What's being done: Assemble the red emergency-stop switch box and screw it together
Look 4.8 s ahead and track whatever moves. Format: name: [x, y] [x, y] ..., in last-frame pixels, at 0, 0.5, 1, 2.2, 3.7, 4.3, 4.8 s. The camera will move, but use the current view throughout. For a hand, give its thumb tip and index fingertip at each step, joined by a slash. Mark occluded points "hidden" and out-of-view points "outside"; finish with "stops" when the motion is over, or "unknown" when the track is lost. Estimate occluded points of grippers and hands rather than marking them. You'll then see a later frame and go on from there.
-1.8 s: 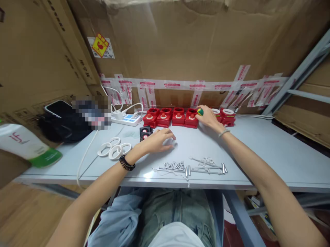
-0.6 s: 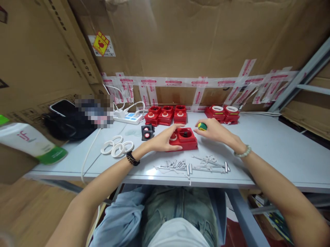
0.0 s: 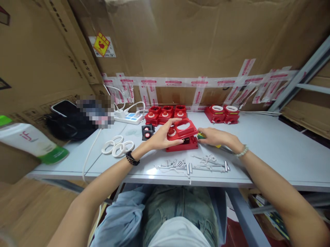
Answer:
red switch box cover: [183, 130] [186, 124] [195, 120] [199, 121] [196, 124] stops
white plastic ring: [118, 150] [118, 150] [116, 148] [186, 119] stops
left hand: [183, 143]/[183, 121] [189, 140]/[184, 111] [121, 159]/[121, 144] [189, 130]/[189, 108] [190, 135]/[197, 114] [188, 126]/[187, 110] [190, 130]/[189, 110]
right hand: [199, 141]/[200, 138] [187, 132]/[189, 114] [194, 122]/[198, 110] [195, 132]/[198, 109] [191, 139]/[195, 112] [190, 139]/[197, 112] [190, 141]/[198, 111]

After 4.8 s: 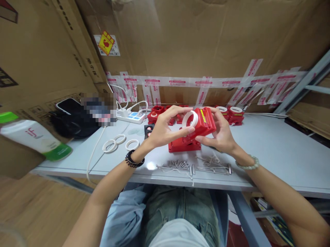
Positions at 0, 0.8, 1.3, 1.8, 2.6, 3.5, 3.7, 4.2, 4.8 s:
red switch box cover: [201, 124] [203, 125] [197, 134] stops
left hand: [194, 131]/[194, 111] [195, 133]/[198, 109] [193, 132]/[197, 112] [192, 135]/[198, 113] [190, 126]/[194, 107] [190, 134]/[197, 112] [190, 126]/[191, 112] [192, 132]/[195, 115] [191, 125]/[192, 117]
right hand: [194, 143]/[202, 112] [197, 139]/[201, 112] [201, 131]/[193, 122] [199, 128]/[195, 119] [197, 129]/[196, 115] [197, 129]/[196, 116] [196, 132]/[196, 115] [200, 125]/[195, 120] [202, 121]/[192, 122]

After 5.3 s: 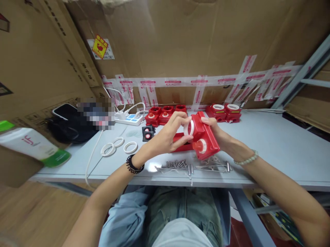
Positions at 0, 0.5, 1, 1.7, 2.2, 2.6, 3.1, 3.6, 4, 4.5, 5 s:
red switch box cover: [199, 131] [204, 131] [190, 123] [197, 112] [195, 115] [199, 111] stops
white plastic ring: [190, 128] [193, 122] [192, 115] [203, 105] [200, 109] [205, 105] [207, 103] [204, 105] stops
black push-button module: [147, 137] [147, 137] [147, 137] [148, 137] [148, 134] [161, 130] [184, 133] stops
left hand: [193, 138]/[194, 123] [189, 134]/[198, 121] [192, 138]/[194, 113] [151, 134]/[150, 133] [149, 137]/[149, 136] [163, 132]/[162, 131] [188, 133]/[187, 132] [188, 134]/[187, 132] [188, 134]/[187, 133] [189, 134]/[187, 132] [171, 124]/[171, 124]

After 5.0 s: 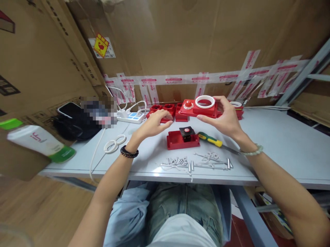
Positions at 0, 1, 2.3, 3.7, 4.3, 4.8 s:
red switch box cover: [199, 108] [199, 109] [200, 108] [190, 117] [184, 126] [184, 133]
white plastic ring: [205, 102] [204, 103] [205, 102] [195, 111] [188, 120] [188, 128]
left hand: [172, 121]/[172, 121] [135, 132]/[133, 128] [188, 134]/[188, 129] [184, 128]/[181, 109] [185, 136]/[188, 115] [185, 142]/[187, 123]
right hand: [197, 118]/[209, 101] [196, 119]/[208, 101] [197, 117]/[210, 100] [191, 127]/[196, 109] [188, 135]/[186, 122] [188, 137]/[186, 132]

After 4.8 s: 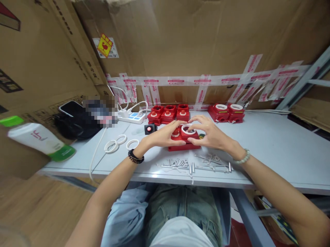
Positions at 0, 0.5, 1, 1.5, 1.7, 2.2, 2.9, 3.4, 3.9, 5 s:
green and yellow screwdriver: [203, 137] [203, 137] [203, 137] [203, 137] [203, 137] [203, 137] [218, 130] [203, 129] [194, 137] [215, 116]
small metal screw: hidden hidden hidden hidden hidden hidden hidden hidden [177, 162] [189, 125]
right hand: [189, 139]/[188, 133] [191, 139]/[188, 134] [191, 140]/[188, 135] [190, 140]/[188, 134] [191, 141]/[188, 129] [195, 130]/[194, 120] [211, 130]/[214, 126] [197, 121]/[203, 124] [187, 131]/[194, 132] [215, 109]/[219, 111]

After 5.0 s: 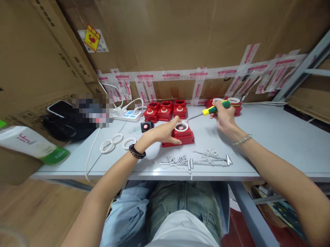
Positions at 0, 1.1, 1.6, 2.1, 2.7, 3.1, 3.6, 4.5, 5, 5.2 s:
green and yellow screwdriver: [212, 110] [192, 101] [194, 101] [189, 100] [190, 101] [191, 101] [188, 102] stops
right hand: [212, 102]/[217, 104] [184, 96]/[186, 81] [190, 96]/[189, 86] [184, 100]/[182, 86] [187, 104]/[182, 88] [186, 102]/[185, 89] [182, 101]/[184, 83] [185, 103]/[183, 88] [186, 102]/[184, 87] [185, 102]/[182, 86]

